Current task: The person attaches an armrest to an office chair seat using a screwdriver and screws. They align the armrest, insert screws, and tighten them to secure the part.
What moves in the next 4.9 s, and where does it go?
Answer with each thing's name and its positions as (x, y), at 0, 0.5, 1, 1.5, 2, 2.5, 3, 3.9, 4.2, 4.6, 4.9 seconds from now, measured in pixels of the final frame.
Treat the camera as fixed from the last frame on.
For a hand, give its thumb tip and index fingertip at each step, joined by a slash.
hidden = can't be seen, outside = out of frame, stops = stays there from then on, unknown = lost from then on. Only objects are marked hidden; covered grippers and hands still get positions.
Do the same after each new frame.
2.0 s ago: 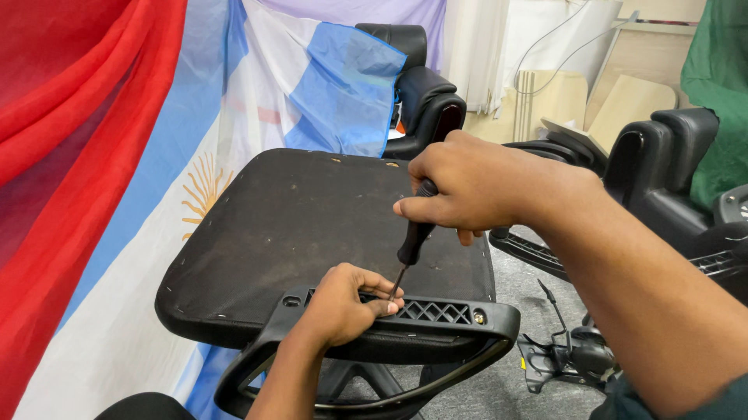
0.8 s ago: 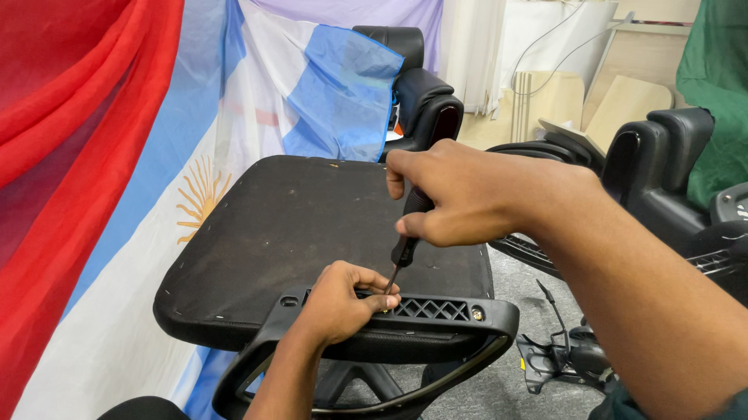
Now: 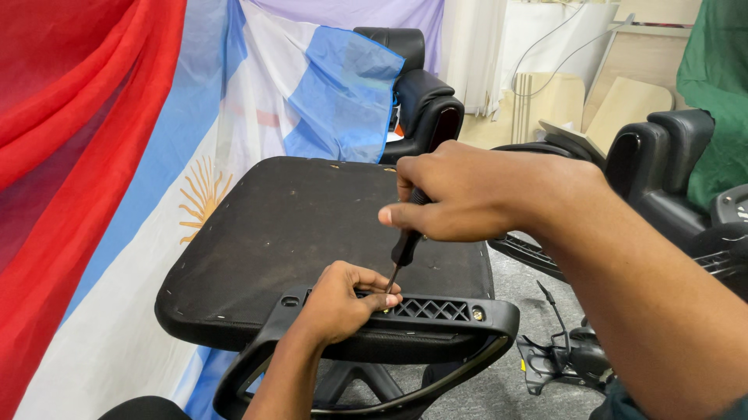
right hand: (393, 218)/(424, 208) (390, 210)/(430, 206) (398, 221)/(406, 195) (385, 207)/(415, 195) (382, 203)/(419, 194) (384, 207)/(428, 198) (383, 220)/(400, 197) (391, 210)/(412, 189) (384, 220)/(404, 196) (383, 217)/(413, 201) (388, 215)/(414, 198)

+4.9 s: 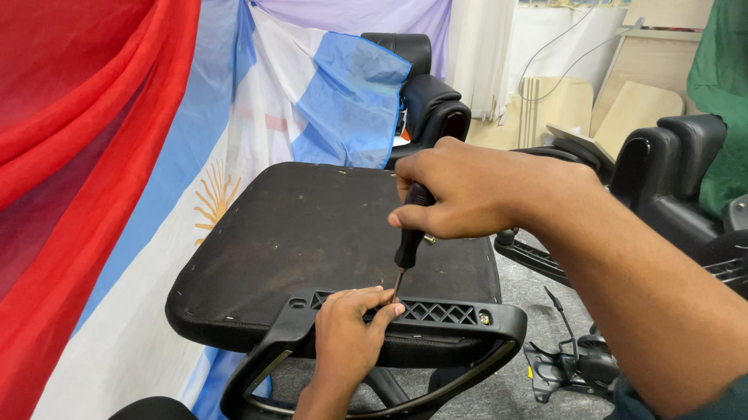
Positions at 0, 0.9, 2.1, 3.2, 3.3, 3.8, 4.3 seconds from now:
right hand: (394, 223)/(420, 206) (391, 209)/(429, 210) (401, 209)/(434, 201) (396, 217)/(414, 194) (398, 214)/(414, 194) (405, 229)/(429, 215) (403, 230)/(414, 212)

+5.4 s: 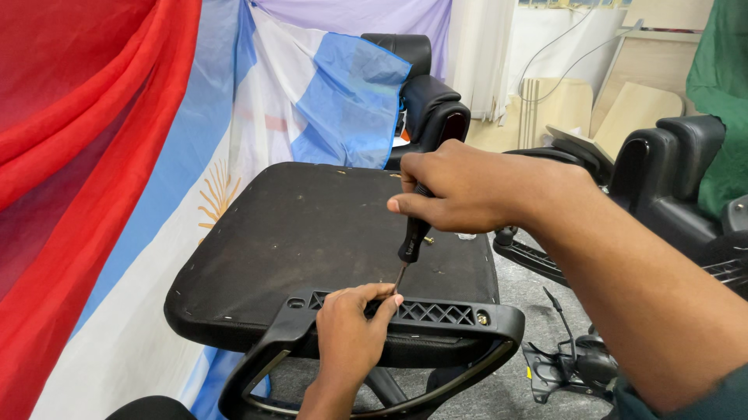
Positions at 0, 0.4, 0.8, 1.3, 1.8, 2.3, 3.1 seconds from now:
right hand: (395, 212)/(423, 199) (389, 217)/(413, 202) (382, 213)/(414, 187) (400, 213)/(425, 196) (384, 206)/(415, 194) (380, 216)/(416, 204) (392, 218)/(414, 190)

